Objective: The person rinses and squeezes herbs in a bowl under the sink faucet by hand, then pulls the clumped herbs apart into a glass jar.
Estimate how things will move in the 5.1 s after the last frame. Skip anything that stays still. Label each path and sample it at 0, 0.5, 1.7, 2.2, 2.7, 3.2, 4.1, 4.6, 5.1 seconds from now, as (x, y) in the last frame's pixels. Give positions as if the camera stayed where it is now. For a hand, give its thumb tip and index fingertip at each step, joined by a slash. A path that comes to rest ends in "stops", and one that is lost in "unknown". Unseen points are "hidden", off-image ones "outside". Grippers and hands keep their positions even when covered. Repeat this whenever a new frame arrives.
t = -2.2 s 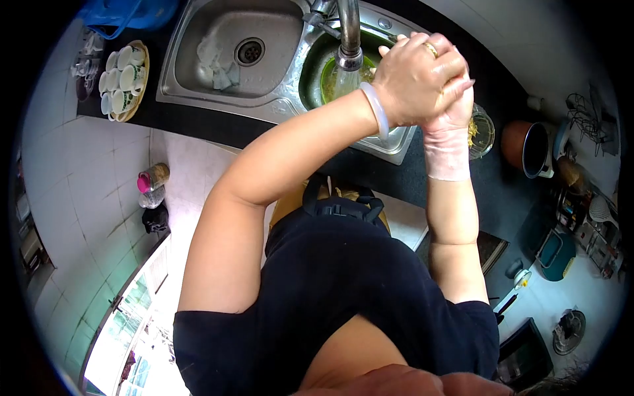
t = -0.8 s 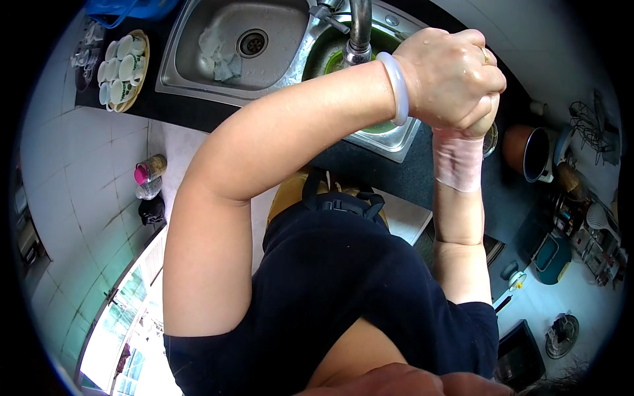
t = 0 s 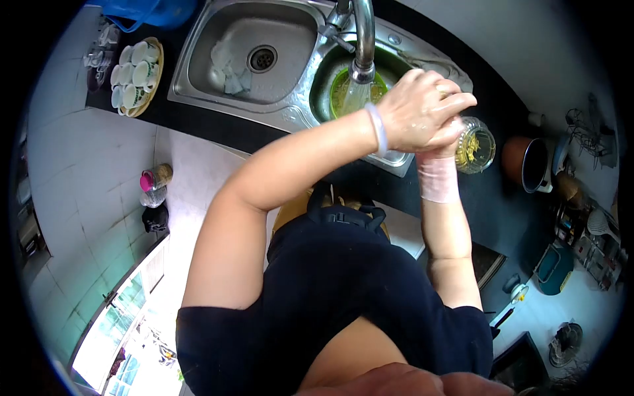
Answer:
clump of yellow-green herbs: hidden (419, 126) (428, 136) (422, 129) (451, 126) (491, 178) (501, 172) (504, 169) (494, 163)
left hand: (455, 126)/(464, 101) (336, 61)/(334, 62) (364, 97)/(365, 88) (409, 133)/(410, 118) (452, 154)/(455, 147) (465, 123)/(464, 121) (493, 165)/(492, 161) (497, 162)/(500, 155) (493, 141)/(496, 133)
right hand: (444, 91)/(425, 83) (436, 118)/(418, 112) (448, 129)/(433, 122) (433, 124)/(429, 113) (460, 129)/(455, 120) (507, 187)/(501, 171) (511, 176)/(509, 171) (515, 172)/(516, 165) (510, 163)/(510, 159)

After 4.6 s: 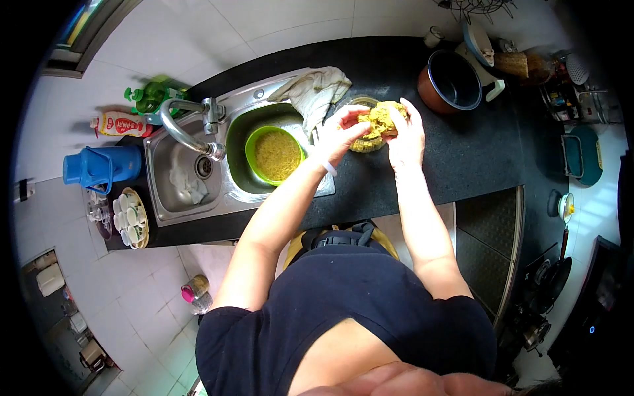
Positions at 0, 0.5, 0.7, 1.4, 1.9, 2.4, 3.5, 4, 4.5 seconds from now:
left hand: (364, 121)/(365, 112) (353, 105)/(353, 96) (363, 103)/(364, 98) (362, 112)/(362, 114) (361, 110)/(361, 113) (362, 115)/(359, 111) (353, 113)/(352, 112) (357, 114)/(356, 109) (359, 120)/(356, 117)
right hand: (395, 111)/(401, 102) (383, 107)/(385, 104) (375, 112)/(374, 103) (385, 117)/(384, 110) (381, 117)/(381, 110) (382, 116)/(384, 110) (385, 104)/(385, 101) (376, 113)/(378, 109) (381, 105)/(383, 103)

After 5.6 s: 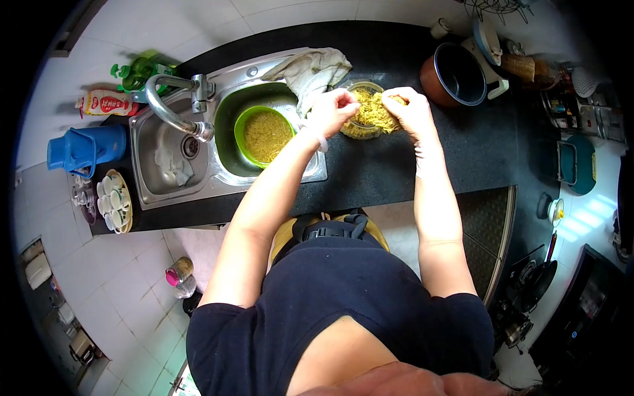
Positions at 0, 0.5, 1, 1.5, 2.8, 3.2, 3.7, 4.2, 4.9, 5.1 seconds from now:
left hand: (359, 107)/(355, 102) (367, 115)/(365, 113) (362, 100)/(362, 97) (375, 115)/(370, 110) (362, 97)/(361, 99) (352, 99)/(347, 100) (354, 106)/(347, 107) (361, 115)/(357, 113) (364, 105)/(360, 99) (364, 106)/(361, 105)

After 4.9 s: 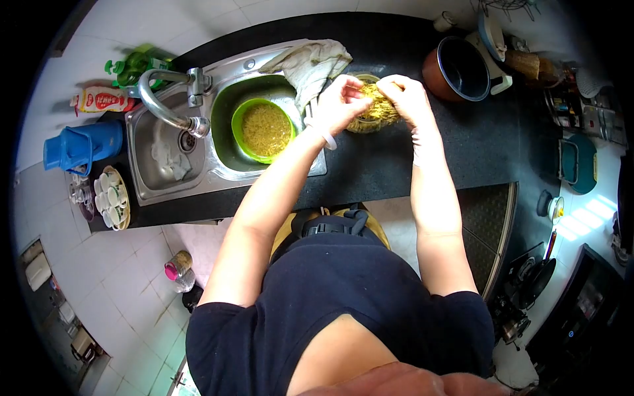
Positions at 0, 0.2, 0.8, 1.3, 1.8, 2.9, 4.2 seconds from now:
right hand: (380, 86)/(381, 85) (377, 86)/(378, 86) (380, 80)/(381, 81) (384, 76)/(383, 79) (387, 73)/(385, 76) (402, 71)/(397, 70) (383, 91)/(383, 87)

